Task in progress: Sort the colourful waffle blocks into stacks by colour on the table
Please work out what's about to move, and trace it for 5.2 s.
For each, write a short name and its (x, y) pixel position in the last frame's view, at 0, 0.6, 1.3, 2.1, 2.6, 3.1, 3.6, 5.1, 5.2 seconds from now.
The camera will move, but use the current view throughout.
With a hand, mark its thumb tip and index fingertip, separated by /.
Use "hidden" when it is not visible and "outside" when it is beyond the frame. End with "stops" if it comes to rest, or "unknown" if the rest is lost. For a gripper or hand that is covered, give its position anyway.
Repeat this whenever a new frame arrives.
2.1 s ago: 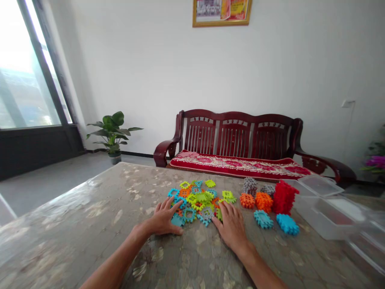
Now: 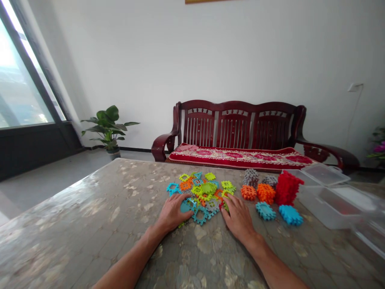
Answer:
bright blue square frame block: (173, 188) (173, 188) (173, 188) (173, 188) (173, 188) (173, 188) (186, 186) stops
light blue solid waffle block: (185, 206) (181, 194) (177, 186) stops
bright blue waffle block: hidden hidden (173, 215) (170, 220) (165, 215) (170, 208) hidden (155, 222) (154, 223)
left hand: (190, 212)/(191, 197) (186, 197)/(184, 189) (180, 208)/(177, 195) (172, 218)/(175, 201) (167, 216)/(174, 200) (165, 212)/(173, 201) (178, 193)/(185, 185) (161, 220)/(167, 208) (159, 222)/(166, 210)

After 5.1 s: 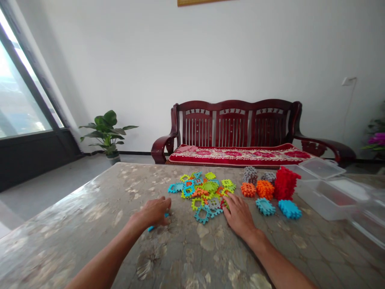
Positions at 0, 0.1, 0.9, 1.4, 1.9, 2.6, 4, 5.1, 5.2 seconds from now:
light blue square frame block: (203, 214) (203, 214) (203, 214) (203, 215) (202, 216) (203, 190) stops
lime green solid waffle block: hidden hidden hidden hidden (227, 203) (229, 202) (228, 192) stops
left hand: (164, 221)/(169, 209) (162, 222)/(169, 211) (180, 185)/(181, 183) (197, 211)/(197, 204) (198, 210)/(198, 208) (198, 189)/(200, 183) (174, 192)/(174, 187) stops
right hand: (226, 206)/(222, 197) (226, 206)/(222, 197) (226, 206)/(222, 197) (225, 206)/(222, 197) (226, 206)/(223, 197) (228, 206)/(226, 193) (219, 213)/(217, 208) stops

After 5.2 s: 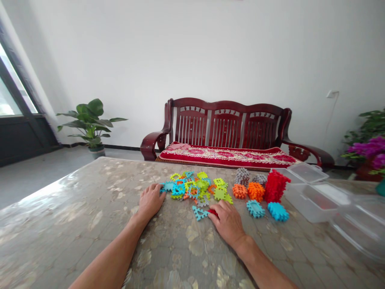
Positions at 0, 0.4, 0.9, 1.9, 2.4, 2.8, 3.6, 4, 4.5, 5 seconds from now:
red triangular waffle block: (212, 212) (214, 213) (214, 212) (217, 218) (215, 214) (217, 213) (216, 208) (249, 186) (280, 171) (277, 173)
right hand: (211, 214)/(210, 210) (211, 214)/(214, 214) (212, 209)/(213, 212) (220, 217)/(216, 218) (221, 219)/(211, 205) (220, 213)/(216, 209) (226, 215)/(217, 208) (256, 193)/(252, 181) (290, 176)/(290, 163) (285, 174)/(280, 164)

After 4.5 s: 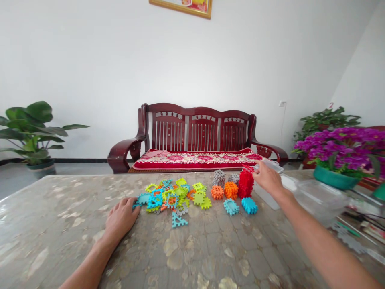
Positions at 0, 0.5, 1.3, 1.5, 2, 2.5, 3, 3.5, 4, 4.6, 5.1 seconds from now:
orange square frame block: hidden hidden (190, 194) (190, 194) (190, 194) (190, 194) (190, 192) (191, 189) (190, 203) (189, 207) (189, 208)
lime green solid waffle block: (199, 198) (199, 198) (196, 198) (194, 201) (192, 204) (192, 208) stops
right hand: (256, 173)/(255, 161) (252, 172)/(248, 163) (198, 204)/(195, 193) (195, 207)/(191, 198) (197, 200)/(193, 195) (191, 198)/(191, 194) (190, 198)/(191, 193) (193, 188)/(191, 188) (194, 206)/(192, 194) (191, 206)/(189, 196) (194, 213)/(190, 200)

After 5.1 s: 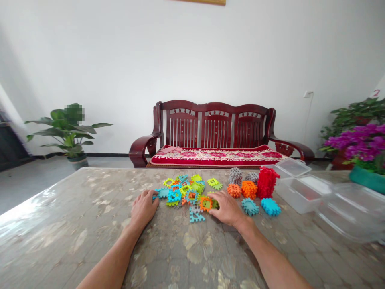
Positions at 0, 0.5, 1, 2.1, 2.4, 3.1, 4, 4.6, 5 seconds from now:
light blue square frame block: (192, 197) (192, 197) (192, 197) (192, 197) (200, 194) (207, 193) (210, 194) (215, 197) (215, 200)
orange square frame block: (206, 204) (214, 189) (249, 184) stops
right hand: (211, 210)/(207, 197) (218, 194)/(218, 184) (250, 185)/(254, 181) (191, 205)/(191, 188) (200, 199)/(199, 187) (213, 207)/(212, 193) (212, 197)/(208, 195) (219, 189)/(216, 191) (216, 204)/(214, 191)

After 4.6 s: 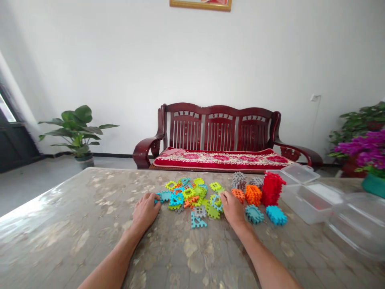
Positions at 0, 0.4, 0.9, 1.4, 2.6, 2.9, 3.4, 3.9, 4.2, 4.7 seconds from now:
light blue square frame block: (217, 202) (217, 206) (217, 229) (218, 288) (224, 227) (224, 224) (244, 206) (252, 208) stops
right hand: (222, 194)/(218, 196) (218, 209)/(217, 196) (222, 205)/(216, 196) (212, 243)/(208, 224) (223, 231)/(220, 218) (226, 232)/(223, 216) (244, 211)/(245, 196) (250, 213)/(255, 200) (254, 213)/(255, 206) (253, 212)/(254, 208)

